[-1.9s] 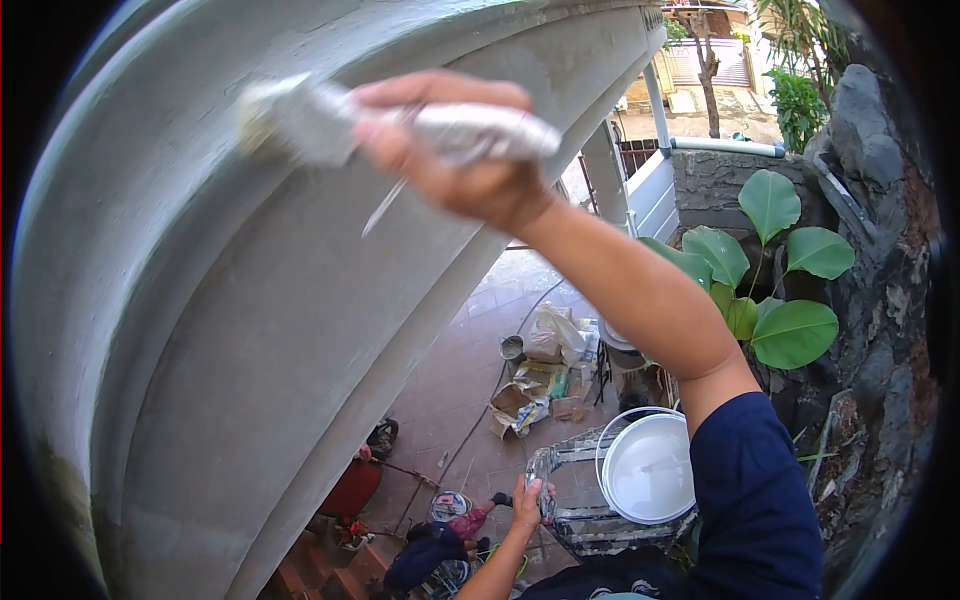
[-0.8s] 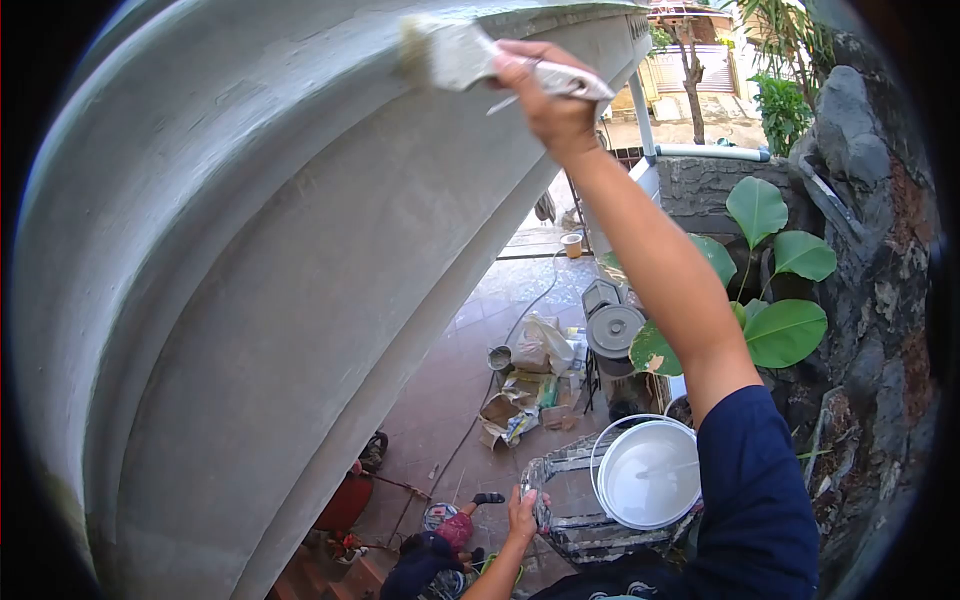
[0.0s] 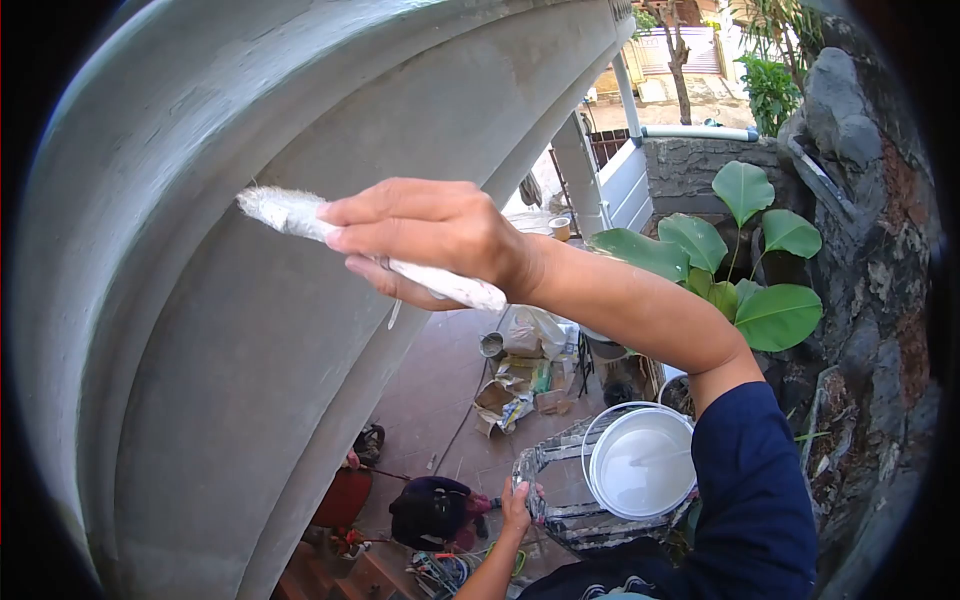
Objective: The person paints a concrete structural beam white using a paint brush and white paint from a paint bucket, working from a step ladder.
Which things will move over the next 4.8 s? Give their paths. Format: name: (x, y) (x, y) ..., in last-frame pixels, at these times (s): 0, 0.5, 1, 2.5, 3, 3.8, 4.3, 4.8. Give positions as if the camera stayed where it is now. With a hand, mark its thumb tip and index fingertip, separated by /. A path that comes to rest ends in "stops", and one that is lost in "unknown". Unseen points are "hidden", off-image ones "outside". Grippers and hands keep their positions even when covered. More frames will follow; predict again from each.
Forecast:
white paint brush: (353, 240) (514, 29) (193, 406) (505, 18) (394, 93) (206, 280) (395, 123) (282, 385)
right hand: (364, 243)/(347, 216) (509, 16)/(511, 22) (241, 447)/(223, 431) (497, 7)/(503, 6) (396, 120)/(402, 98) (197, 327)/(191, 304) (395, 124)/(401, 117) (305, 424)/(284, 396)

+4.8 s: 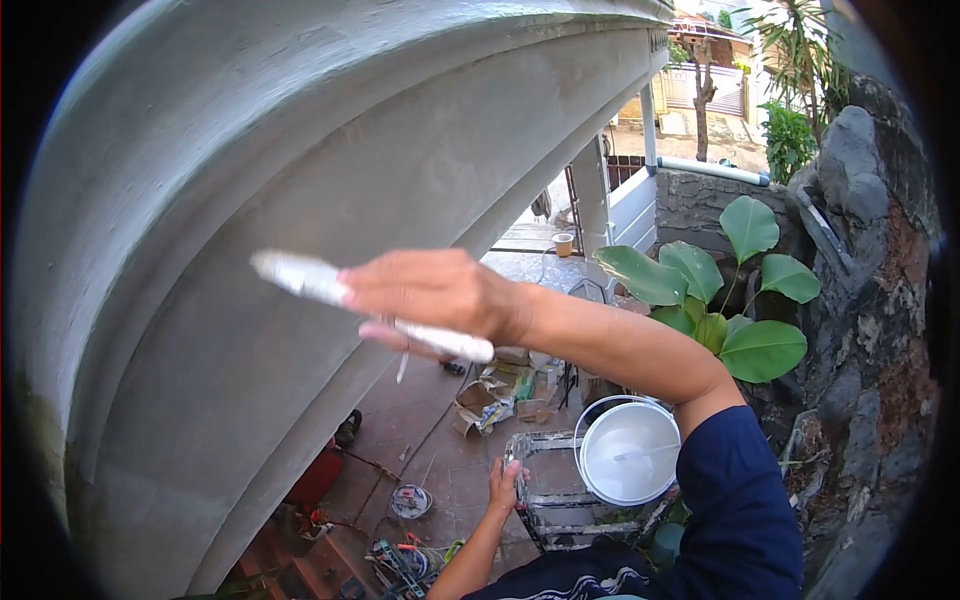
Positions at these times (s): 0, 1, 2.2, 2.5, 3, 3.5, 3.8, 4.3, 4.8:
white paint brush: (357, 297) (420, 313) (620, 456) (630, 445) (641, 445) (639, 465) (671, 389) (606, 110) (603, 97)
right hand: (369, 338)/(359, 307) (445, 355)/(458, 337) (608, 451)/(618, 453) (637, 423)/(634, 436) (661, 424)/(657, 434) (643, 463)/(641, 457) (690, 389)/(687, 381) (601, 90)/(599, 90) (582, 61)/(581, 66)

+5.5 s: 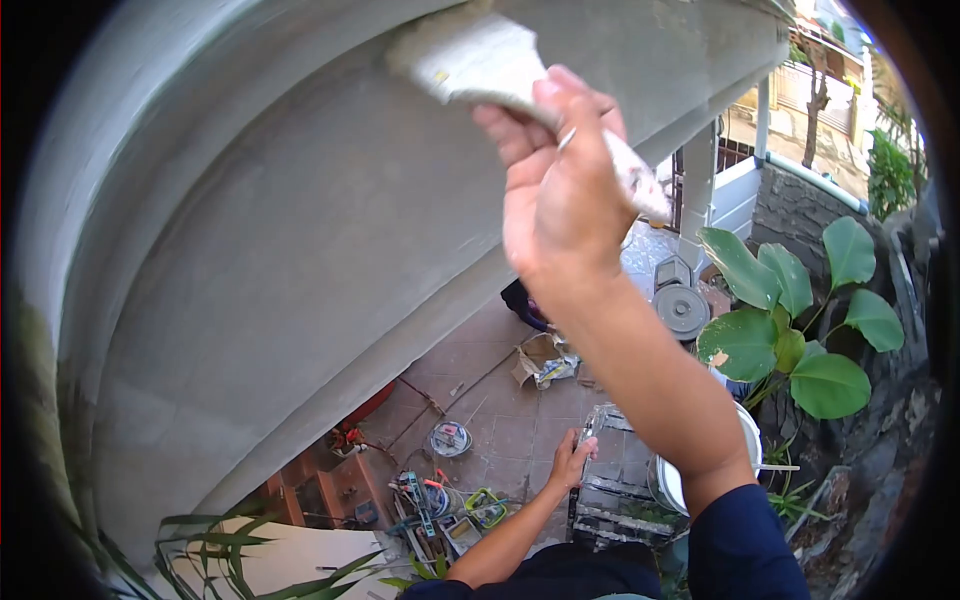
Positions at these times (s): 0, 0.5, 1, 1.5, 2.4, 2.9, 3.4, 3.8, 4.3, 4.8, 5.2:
white paint brush: (528, 90) (202, 404) (487, 86) (252, 341) (646, 14) (734, 19) (738, 38) (719, 20) (646, 85) (731, 41) (676, 54)
right hand: (549, 81)/(555, 76) (195, 419)/(193, 401) (518, 60)/(523, 54) (260, 359)/(255, 317) (665, 40)/(651, 22) (731, 27)/(732, 13) (729, 34)/(735, 29) (708, 19)/(711, 10) (650, 114)/(640, 90) (722, 26)/(718, 16) (668, 54)/(664, 35)

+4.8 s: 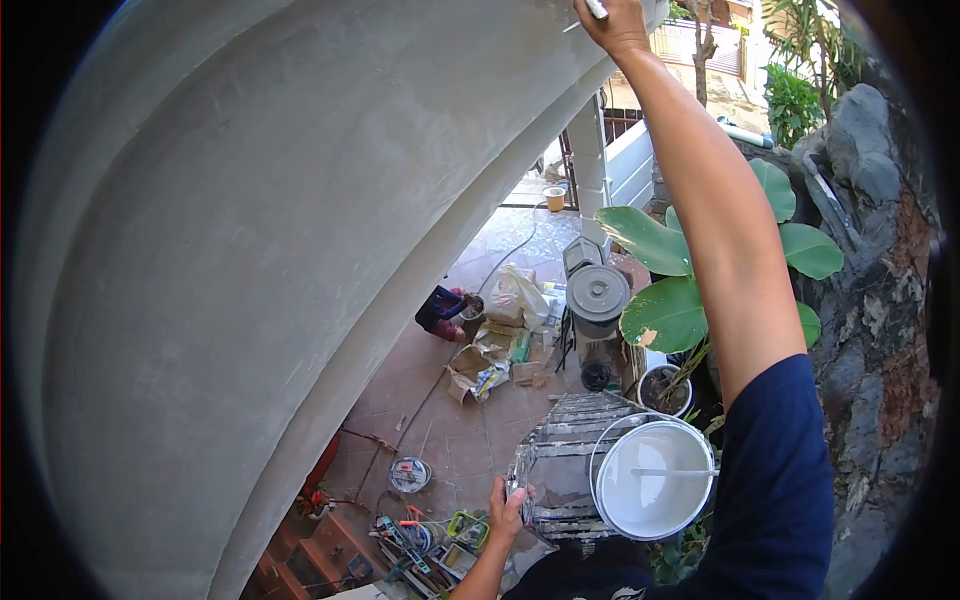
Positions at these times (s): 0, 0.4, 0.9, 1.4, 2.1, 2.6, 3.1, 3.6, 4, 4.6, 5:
white paint brush: (594, 6) (499, 42) (423, 113) (361, 72) (105, 523) (131, 504) (137, 428) (145, 590) (175, 230) (215, 500) (607, 63)
left hand: (520, 489)/(520, 484) (520, 489)/(520, 483) (519, 489)/(520, 484) (526, 484)/(521, 477) (527, 481)/(519, 469) (524, 482)/(516, 470) (527, 476)/(513, 460) (524, 482)/(519, 469) (523, 482)/(520, 482) stops
right hand: outside (489, 46)/(476, 20) (445, 146)/(420, 121) (356, 80)/(333, 59) (152, 550)/(120, 540) (143, 502)/(111, 495) (138, 429)/(114, 402) outside/(144, 596) (144, 244)/(164, 196) (246, 531)/(221, 527) (591, 68)/(598, 65)

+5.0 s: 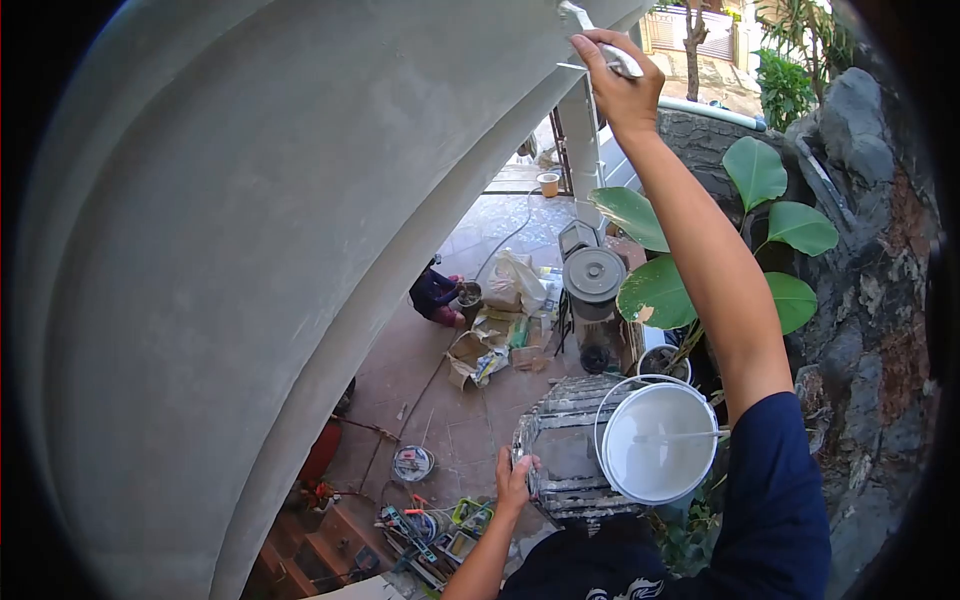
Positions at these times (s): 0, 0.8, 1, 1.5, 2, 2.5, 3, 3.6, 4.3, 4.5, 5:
white paint brush: (593, 37) (485, 20) (344, 133) outside (515, 12) (640, 21) (639, 24) (660, 33) (283, 125) (147, 351) outside
right hand: (578, 42)/(585, 40) (456, 3)/outside (336, 187)/(354, 170) outside (496, 0)/outside outside outside outside (235, 149)/(266, 118) (167, 394)/(154, 391) outside

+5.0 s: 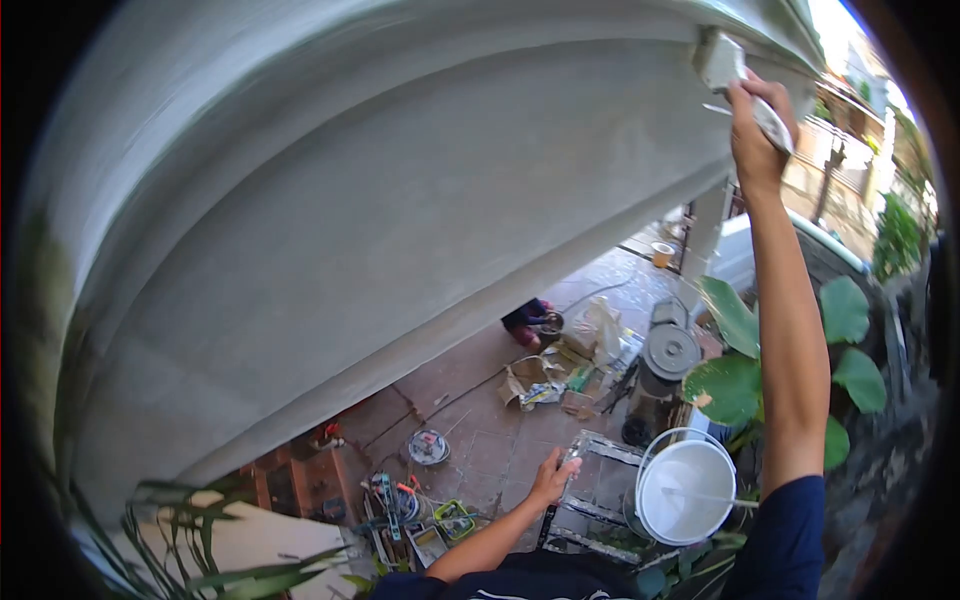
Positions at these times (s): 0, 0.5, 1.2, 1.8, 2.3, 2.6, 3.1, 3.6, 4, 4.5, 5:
white paint brush: (742, 90) (162, 457) (784, 422) (801, 568) (734, 547) (722, 545) (714, 540) (711, 544) (719, 550) stops
left hand: (576, 459)/(571, 459) (580, 459)/(577, 453) (577, 458)/(575, 457) (573, 474)/(578, 464) (569, 473)/(577, 464) (565, 470)/(576, 471) (566, 470)/(579, 473) (564, 475)/(573, 471) (567, 473)/(577, 477) (563, 476)/(570, 472) (564, 464)/(573, 451)
right hand: (736, 83)/(741, 82) (187, 500)/(190, 477) (800, 447)/(808, 441) unknown

